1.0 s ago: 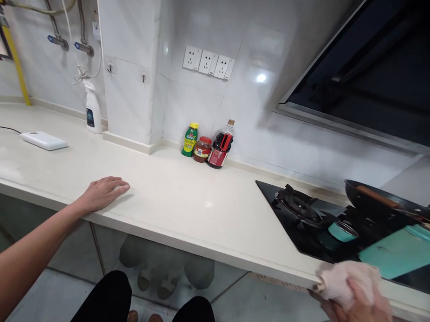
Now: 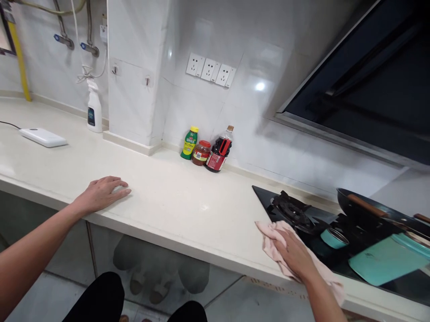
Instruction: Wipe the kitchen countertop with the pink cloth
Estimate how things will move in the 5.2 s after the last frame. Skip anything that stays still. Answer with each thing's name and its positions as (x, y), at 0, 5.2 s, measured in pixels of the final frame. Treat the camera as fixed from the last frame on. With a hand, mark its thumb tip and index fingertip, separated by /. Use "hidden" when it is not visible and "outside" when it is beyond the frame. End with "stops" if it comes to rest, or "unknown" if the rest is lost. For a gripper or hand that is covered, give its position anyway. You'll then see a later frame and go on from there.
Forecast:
left hand: (128, 190)/(126, 188) (72, 174)/(69, 173)

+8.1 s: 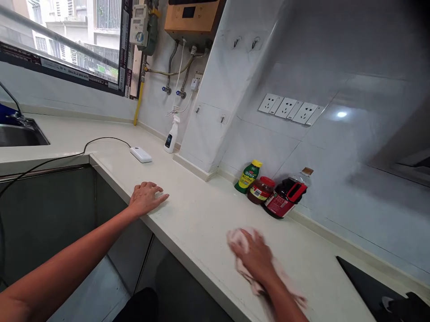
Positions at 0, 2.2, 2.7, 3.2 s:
pink cloth: (254, 261) hidden (218, 202) (175, 211)

